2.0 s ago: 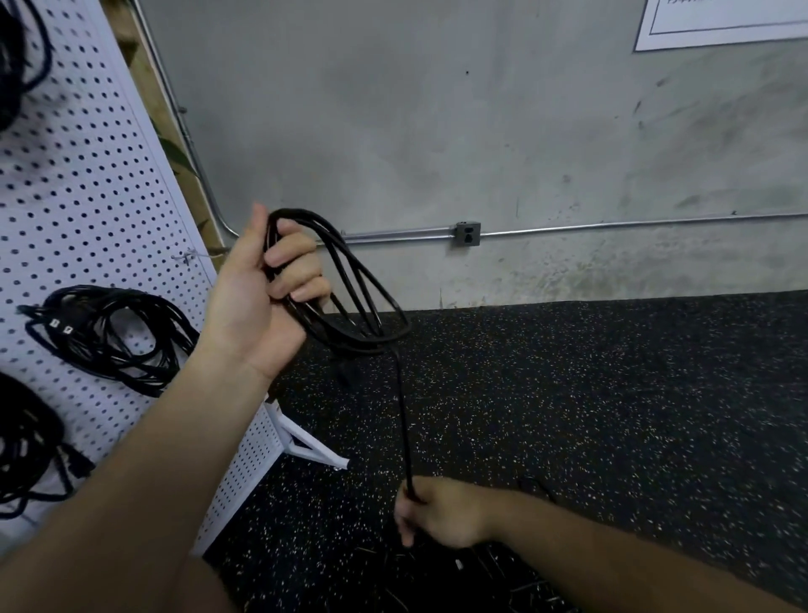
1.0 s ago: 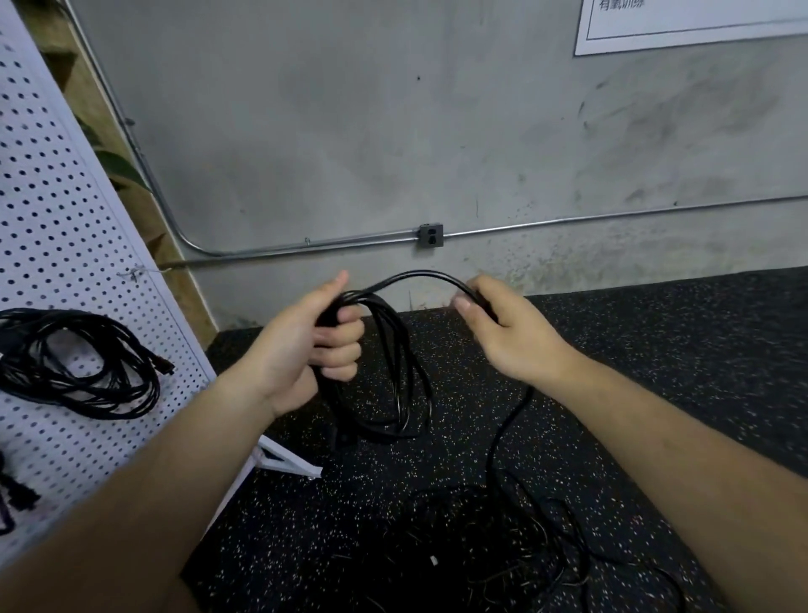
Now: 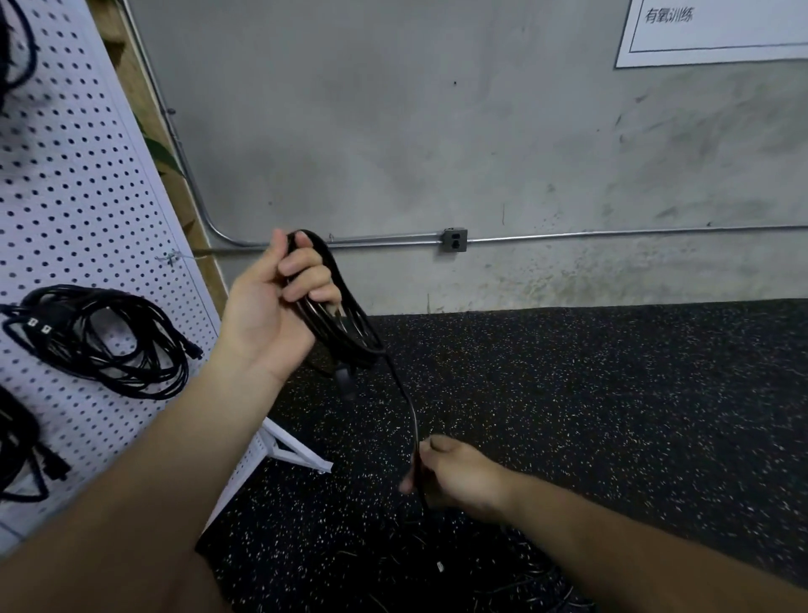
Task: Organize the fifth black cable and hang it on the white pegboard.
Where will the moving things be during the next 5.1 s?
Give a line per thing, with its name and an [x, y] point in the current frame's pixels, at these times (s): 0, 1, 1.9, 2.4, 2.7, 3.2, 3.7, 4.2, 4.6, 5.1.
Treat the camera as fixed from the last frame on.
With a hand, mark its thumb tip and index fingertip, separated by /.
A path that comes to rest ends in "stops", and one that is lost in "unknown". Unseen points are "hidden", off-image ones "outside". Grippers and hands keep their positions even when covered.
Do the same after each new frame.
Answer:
black power cable: [335, 310] [400, 382] [412, 385] [383, 341] [422, 314] [427, 300] [444, 303] [361, 270] [328, 274] [418, 294]
left hand: [287, 229]/[304, 240] [431, 325]/[427, 351] [411, 290]/[388, 316] [351, 252]/[349, 308] [370, 244]/[411, 271] [420, 299]/[432, 317] [468, 320]/[453, 317] [336, 255]/[356, 275] [305, 256]/[322, 276] [419, 302]/[426, 323]
right hand: [420, 438]/[410, 466] [434, 342]/[452, 321] [425, 351]/[428, 365] [425, 328]/[373, 384] [478, 283]/[441, 330] [476, 279]/[447, 319] [481, 283]/[452, 317] [433, 397]/[440, 403] [477, 357]/[482, 373] [424, 370]/[396, 368]

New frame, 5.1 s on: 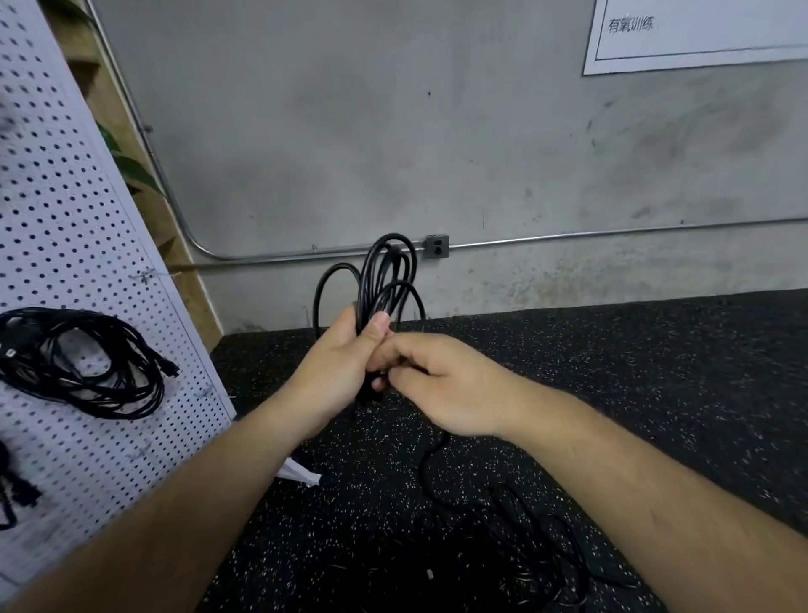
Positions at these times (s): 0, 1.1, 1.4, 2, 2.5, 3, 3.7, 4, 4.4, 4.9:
black power cable: [381, 303] [401, 349] [407, 385] [423, 362] [426, 358] [411, 393] [310, 309] [280, 312] [371, 347] [377, 347]
left hand: [383, 311]/[392, 331] [401, 321]/[401, 361] [407, 391]/[391, 393] [397, 326]/[396, 340] [415, 330]/[398, 318] [406, 312]/[425, 353] [251, 248]/[270, 268] [250, 260]/[268, 279] [375, 308]/[382, 324] [361, 290]/[371, 305]
right hand: [388, 377]/[361, 377] [441, 301]/[455, 299] [432, 360]/[401, 281] [446, 298]/[431, 306] [455, 266]/[460, 300] [402, 312]/[399, 320] [402, 442]/[406, 440] [426, 455]/[415, 447] [375, 365]/[390, 355] [422, 329]/[427, 331]

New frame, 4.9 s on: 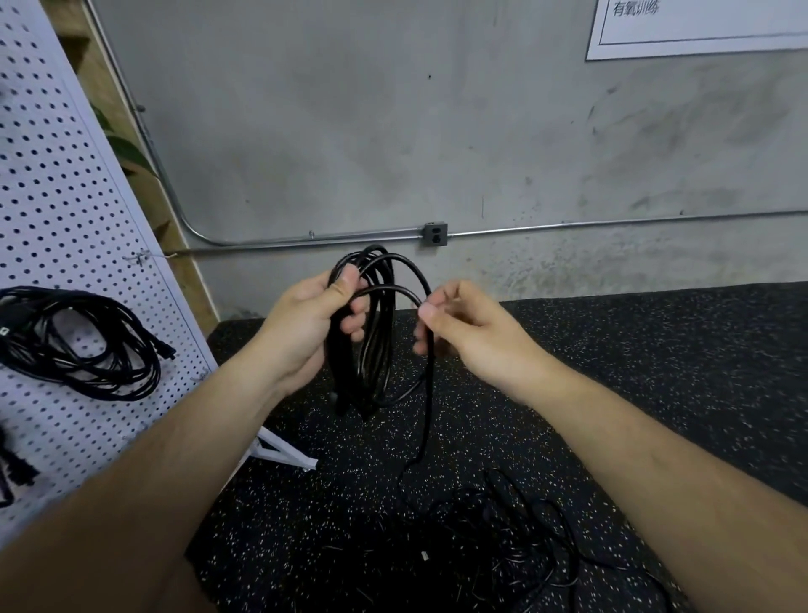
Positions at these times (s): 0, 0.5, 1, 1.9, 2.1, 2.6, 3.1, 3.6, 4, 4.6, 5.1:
black power cable: [376, 329] [373, 351] [350, 316] [288, 289] [335, 312] [407, 350] [407, 362] [370, 320] [352, 312] [349, 324] [404, 385]
left hand: [360, 271]/[370, 287] [370, 291]/[383, 315] [308, 246]/[326, 260] [281, 243]/[292, 253] [340, 275]/[351, 287] [380, 278]/[401, 299] [397, 289]/[406, 313] [331, 247]/[340, 268] [308, 247]/[317, 268] [344, 271]/[347, 294] [408, 300]/[416, 329]
right hand: [421, 311]/[426, 313] [428, 306]/[433, 304] [438, 331]/[440, 341] [389, 444]/[375, 438] [376, 373]/[372, 371] [433, 293]/[434, 275] [430, 289]/[430, 289] [438, 374]/[439, 348] [384, 405]/[384, 413] [406, 373]/[370, 364] [385, 337]/[420, 304]

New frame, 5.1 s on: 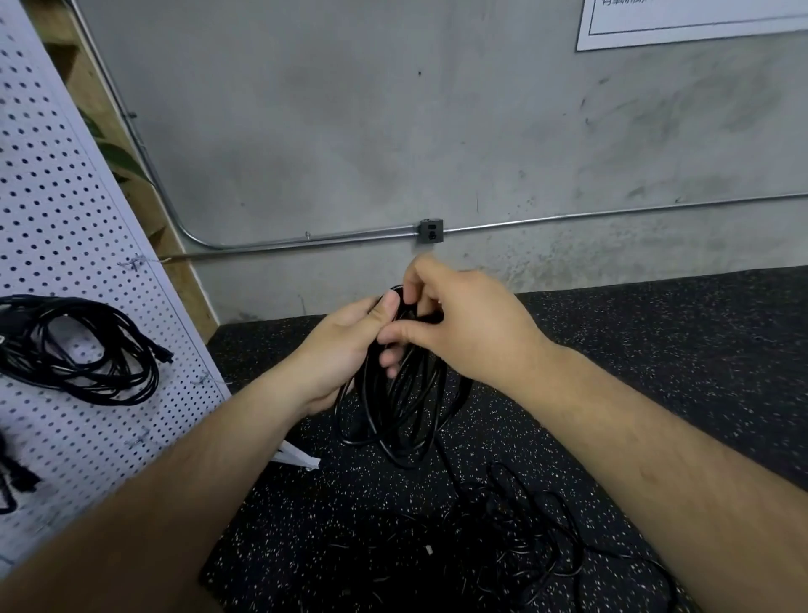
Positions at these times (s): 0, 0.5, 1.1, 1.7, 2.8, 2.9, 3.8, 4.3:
black power cable: [398, 379] [380, 357] [374, 334] [338, 316] [362, 319] [362, 319] [408, 366] [366, 318]
left hand: [399, 294]/[408, 323] [374, 283]/[376, 309] [337, 246]/[344, 274] [284, 237]/[301, 263] [351, 262]/[346, 289] [355, 267]/[346, 287] [392, 286]/[398, 285] [313, 245]/[311, 270]
right hand: [376, 332]/[411, 298] [437, 312]/[437, 313] [414, 369]/[417, 343] [387, 397]/[393, 393] [393, 369]/[426, 340] [421, 356]/[410, 356] [443, 273]/[435, 259] [428, 357]/[432, 370]

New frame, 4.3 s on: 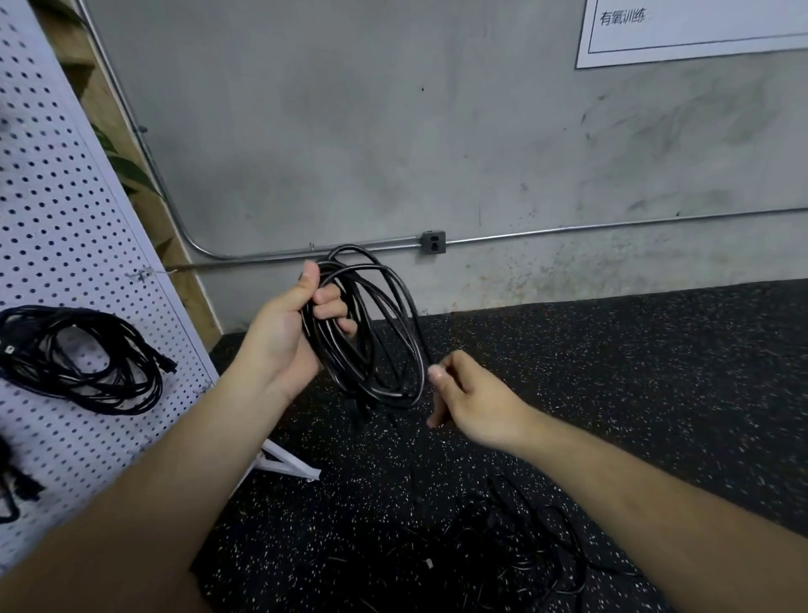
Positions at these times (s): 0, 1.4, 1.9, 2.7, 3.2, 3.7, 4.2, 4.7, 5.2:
black power cable: [366, 331] [334, 324] [367, 342] [408, 370] [404, 408] [398, 380] [388, 381] [383, 384] [341, 380]
left hand: [315, 259]/[313, 284] [302, 270]/[306, 280] [343, 290]/[346, 301] [395, 334]/[415, 349] [422, 379]/[416, 380] [408, 343]/[403, 343] [409, 363]/[395, 331] [395, 351]/[400, 323] [338, 331]/[323, 327]
right hand: [428, 370]/[432, 383] [451, 462]/[448, 410] [465, 295]/[471, 390] [374, 372]/[392, 461] [449, 332]/[394, 305] [432, 284]/[454, 296] [403, 347]/[409, 309] [402, 367]/[396, 341] [343, 400]/[360, 318]

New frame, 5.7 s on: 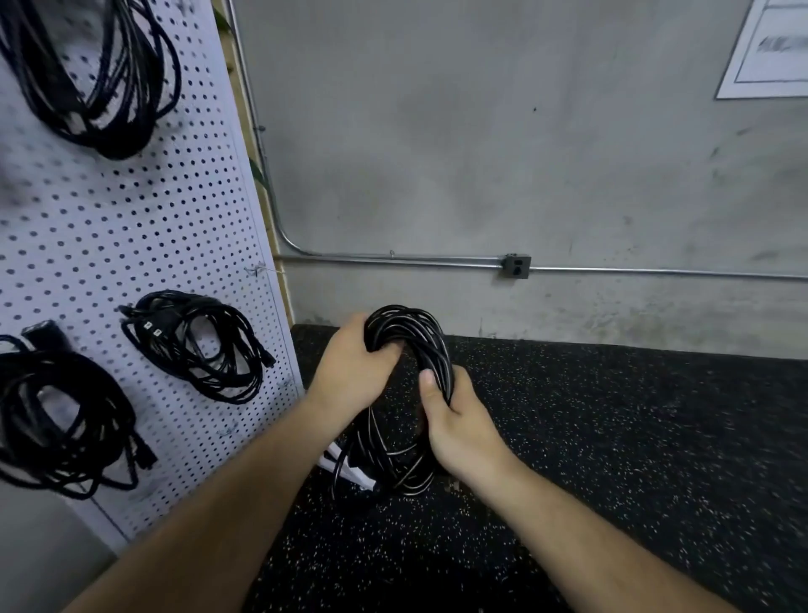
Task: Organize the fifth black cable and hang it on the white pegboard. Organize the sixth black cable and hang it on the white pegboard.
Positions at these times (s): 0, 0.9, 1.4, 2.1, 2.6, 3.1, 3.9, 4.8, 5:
black power cable: [399, 398] [331, 324] [304, 291] [294, 296] [289, 301] [288, 323] stops
black power cable: outside outside outside outside outside outside outside [541, 580] [553, 602]
left hand: [401, 337]/[397, 332] [294, 309]/[298, 281] [262, 274]/[235, 252] [265, 313]/[236, 274] [270, 347]/[237, 300] [302, 362]/[295, 315] outside [450, 594]/[445, 600] [478, 505]/[466, 528]
right hand: [425, 369]/[423, 368] [329, 290]/[334, 310] [307, 227]/[293, 248] [299, 281]/[293, 268] [290, 306]/[307, 311] [321, 350]/[330, 330] outside outside/[487, 611] [497, 555]/[488, 524]

